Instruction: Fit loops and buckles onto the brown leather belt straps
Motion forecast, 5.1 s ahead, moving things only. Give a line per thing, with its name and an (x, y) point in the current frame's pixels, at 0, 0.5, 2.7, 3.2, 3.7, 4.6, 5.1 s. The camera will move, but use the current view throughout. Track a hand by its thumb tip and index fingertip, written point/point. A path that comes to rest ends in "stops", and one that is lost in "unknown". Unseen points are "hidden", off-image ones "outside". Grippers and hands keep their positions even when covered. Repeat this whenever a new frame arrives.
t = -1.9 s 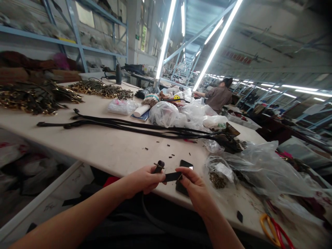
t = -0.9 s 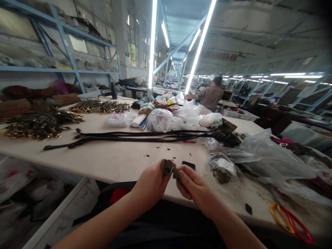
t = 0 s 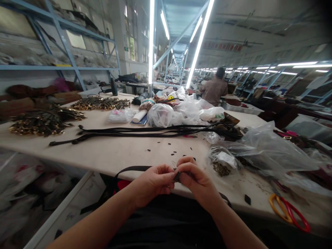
dark leather strap with buckle: (136, 168) (133, 178) outside hidden hidden hidden hidden
dark leather strap with buckle: hidden hidden hidden hidden (164, 130) (167, 129) (170, 153)
left hand: (177, 173)/(172, 177) (176, 186)/(177, 186) outside (101, 154)/(101, 156) (125, 133)/(124, 133) (105, 134)/(106, 131) unknown
right hand: (179, 176)/(176, 177) (176, 188)/(173, 191) outside unknown

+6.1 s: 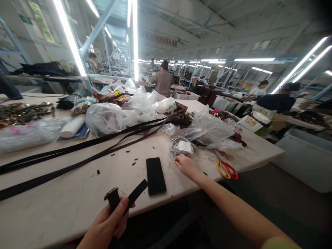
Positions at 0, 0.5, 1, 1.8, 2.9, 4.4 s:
dark leather strap with buckle: (118, 211) (118, 221) (118, 233) (118, 247) outside (175, 231)
small metal loop: hidden hidden (143, 186) (141, 202) hidden hidden
right hand: (174, 163)/(174, 164) (176, 158)/(178, 158) (143, 186)/(144, 183) (132, 224)/(139, 215) (119, 242)/(127, 248) unknown

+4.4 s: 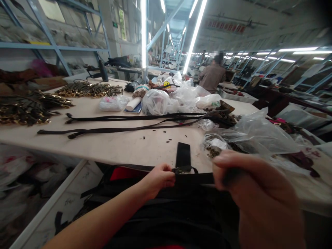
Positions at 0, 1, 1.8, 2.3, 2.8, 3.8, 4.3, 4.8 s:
dark leather strap with buckle: (200, 178) (136, 159) (151, 151) outside hidden hidden hidden hidden
dark leather strap with buckle: (143, 128) (143, 128) (143, 128) (143, 128) (143, 128) (168, 140) (168, 161) (170, 217)
left hand: (178, 175)/(173, 173) (173, 166)/(170, 165) unknown

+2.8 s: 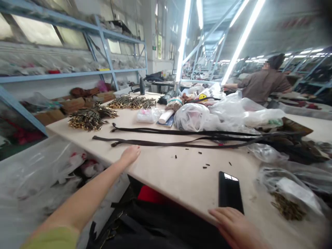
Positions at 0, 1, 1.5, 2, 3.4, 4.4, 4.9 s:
dark leather strap with buckle: (184, 145) (220, 169) (217, 207) outside (191, 202) (212, 236) (209, 237)
small metal loop: hidden hidden hidden hidden hidden (258, 197) (237, 195)

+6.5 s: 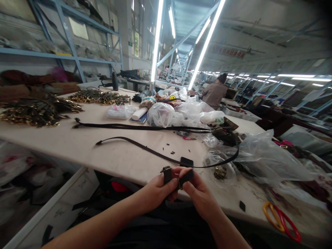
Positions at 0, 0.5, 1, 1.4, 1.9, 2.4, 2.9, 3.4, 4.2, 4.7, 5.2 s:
dark leather strap with buckle: (174, 207) (129, 175) (126, 175) (126, 168) (126, 173) (133, 169) (136, 168) (136, 169) (164, 163) hidden hidden
dark leather strap with buckle: (174, 161) (174, 161) (174, 161) (174, 161) (174, 161) (174, 161) (174, 161) (174, 161) (174, 161) (174, 161) (182, 163)
left hand: (179, 178)/(183, 180) (172, 171)/(176, 171) (170, 168)/(173, 165) (164, 165)/(171, 163) (171, 172)/(175, 176) (181, 182)/(173, 179) (177, 179)/(171, 180) (175, 177)/(171, 174) unknown
right hand: (186, 179)/(182, 177) (185, 169)/(180, 180) (179, 166)/(175, 176) (179, 163)/(175, 173) (180, 168)/(171, 167) (190, 184)/(184, 189) (182, 177)/(178, 175) (173, 181)/(172, 173) (200, 200)/(194, 195) unknown

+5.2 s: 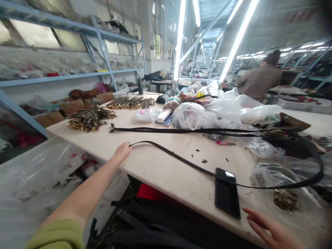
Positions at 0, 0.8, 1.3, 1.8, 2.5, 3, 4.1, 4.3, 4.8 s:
dark leather strap with buckle: (220, 178) (249, 192) (201, 184) outside (202, 191) (196, 198) (191, 211) (191, 209) (187, 211)
small metal loop: hidden hidden hidden hidden hidden (288, 187) (245, 197) (243, 200) (239, 206)
left hand: (133, 147)/(131, 144) (168, 151)/(178, 148) unknown
right hand: (249, 219)/(243, 212) (189, 143)/(186, 143) outside outside/(331, 241) (275, 188)/(280, 191) (290, 187)/(286, 183) (247, 207)/(244, 209) (249, 210)/(246, 215) (235, 217)/(238, 221)

